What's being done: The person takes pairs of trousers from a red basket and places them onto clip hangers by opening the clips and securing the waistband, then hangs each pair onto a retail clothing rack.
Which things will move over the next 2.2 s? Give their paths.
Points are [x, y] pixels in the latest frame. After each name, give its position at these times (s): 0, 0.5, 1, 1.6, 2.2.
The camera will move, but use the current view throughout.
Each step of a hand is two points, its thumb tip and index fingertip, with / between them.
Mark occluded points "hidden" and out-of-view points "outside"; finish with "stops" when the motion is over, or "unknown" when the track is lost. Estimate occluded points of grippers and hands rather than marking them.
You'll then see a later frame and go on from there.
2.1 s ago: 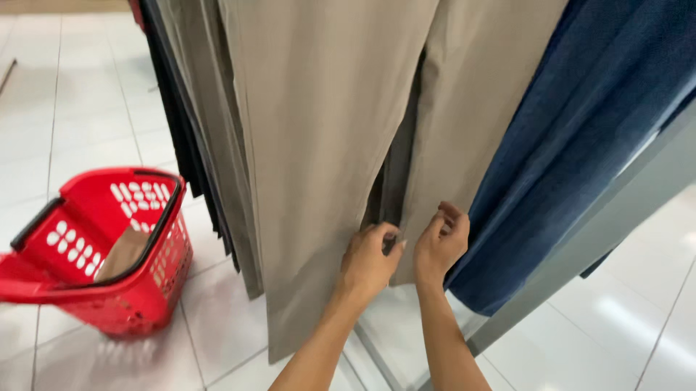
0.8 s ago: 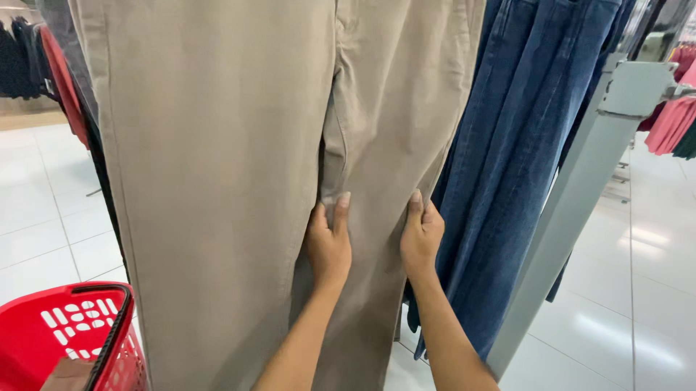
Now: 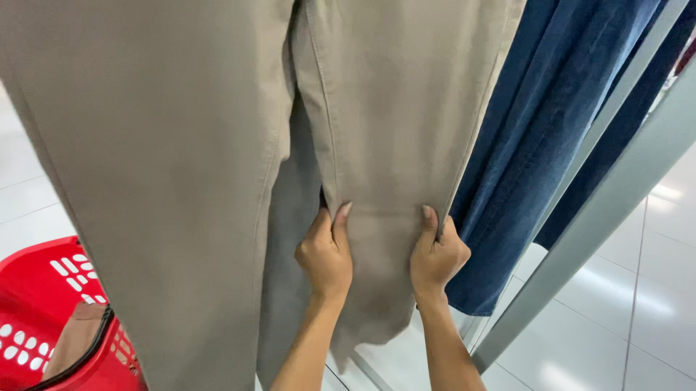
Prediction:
taupe trousers: [294, 141] [313, 157] [341, 179] [349, 190] [352, 191]
left hand: [347, 209]/[341, 229] [352, 261]/[340, 264] [349, 294]/[341, 315] [338, 349]/[322, 373] [336, 387]/outside
right hand: [427, 207]/[425, 237] [411, 251]/[414, 280] [397, 289]/[401, 315] [380, 338]/[383, 351] [380, 381]/outside

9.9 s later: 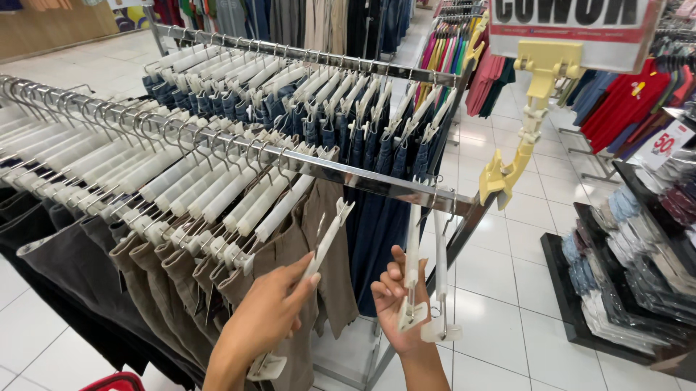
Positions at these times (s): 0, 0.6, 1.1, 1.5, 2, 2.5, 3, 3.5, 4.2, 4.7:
white clip hanger: [320, 256] outside outside outside outside outside [183, 384] outside [80, 388] outside
white clip hanger: [412, 255] [424, 237] hidden hidden hidden hidden hidden hidden hidden hidden
left hand: [314, 276]/[314, 253] outside outside outside outside outside outside outside outside outside
right hand: [423, 260]/[395, 250] [337, 335]/[323, 328] [259, 378]/[261, 378] outside outside outside [174, 386]/outside outside outside/[75, 386] outside

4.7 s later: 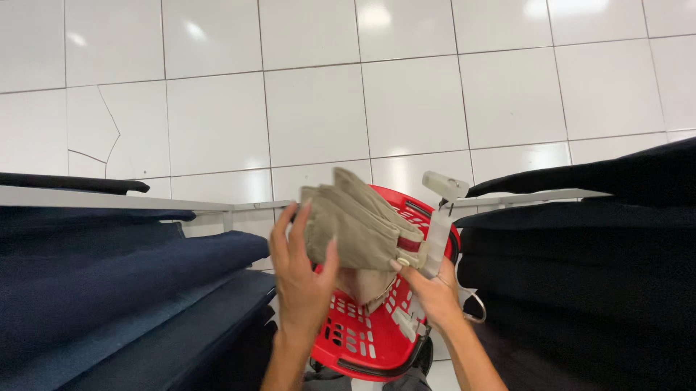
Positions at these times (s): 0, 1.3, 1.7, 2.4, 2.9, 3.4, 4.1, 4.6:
white clip hanger: [434, 250] [439, 327] [391, 310] [427, 289] [408, 290] [513, 282] [466, 242] [444, 244]
beige trousers: [357, 234] [383, 289] [374, 315] [394, 315] [374, 317] [379, 295] [378, 227] [375, 228]
left hand: [332, 243]/[307, 205] [351, 300]/[352, 254] [385, 324]/[382, 279] [400, 322]/[372, 273] [379, 307]/[372, 297] [280, 268]/[271, 282] [315, 245]/[296, 235] [312, 293]/[300, 289]
right hand: [394, 262]/[400, 242] [392, 350]/[405, 311] [379, 328]/[387, 308] [380, 326]/[412, 275] [364, 318]/[394, 284] [486, 278]/[495, 293] [452, 240]/[461, 234] [445, 251]/[451, 250]

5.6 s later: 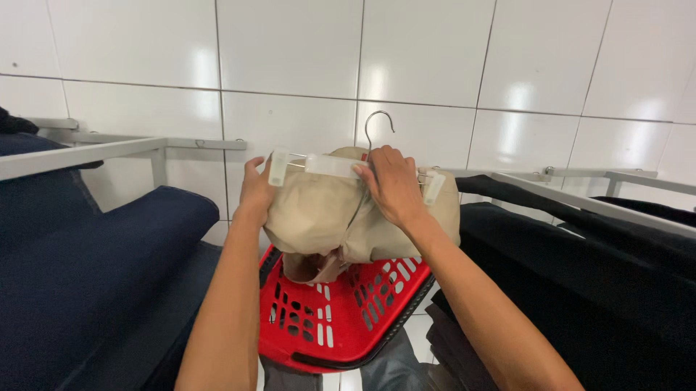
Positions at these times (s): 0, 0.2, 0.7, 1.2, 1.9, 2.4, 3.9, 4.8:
white clip hanger: [359, 171] [357, 169] [365, 168] [373, 170] [381, 178] [361, 175] [355, 169] [354, 164]
beige trousers: [348, 212] [348, 210] [347, 211] [346, 212] [345, 218] [340, 227] [356, 219] [343, 218]
left hand: [274, 150]/[260, 160] [279, 159]/[269, 152] [257, 144]/[268, 150] [306, 169]/[273, 141] [289, 179]/[290, 161] [283, 197]/[288, 187] [285, 192]/[275, 177] [452, 176]/[448, 156]
right hand: [356, 168]/[372, 166] [356, 168]/[372, 167] [365, 170]/[377, 168] [381, 165]/[400, 147] [335, 177]/[325, 152] [321, 190]/[321, 174] [424, 166]/[427, 147] [420, 184]/[429, 178]

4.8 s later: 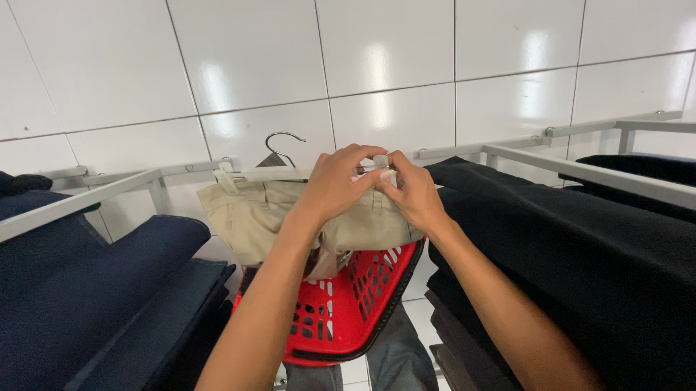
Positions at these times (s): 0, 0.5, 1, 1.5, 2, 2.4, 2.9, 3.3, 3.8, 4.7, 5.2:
white clip hanger: [299, 174] [307, 175] [312, 176] [309, 176] [312, 179] [306, 187] [306, 220] outside outside outside outside
beige trousers: [310, 223] [321, 220] [324, 221] [317, 223] [313, 219] [296, 225] [299, 262] outside outside outside outside
left hand: [388, 172]/[388, 151] [396, 172]/[394, 160] [399, 172]/[391, 161] [395, 177]/[391, 166] [398, 186]/[394, 172] [369, 195]/[360, 170] [265, 230]/[231, 173] [271, 388]/[273, 370] unknown
right hand: [374, 180]/[384, 172] [404, 197]/[400, 190] [402, 192]/[395, 190] [406, 194]/[400, 191] [406, 191]/[401, 189] [374, 217]/[376, 202] [388, 254]/[382, 241] outside outside outside outside

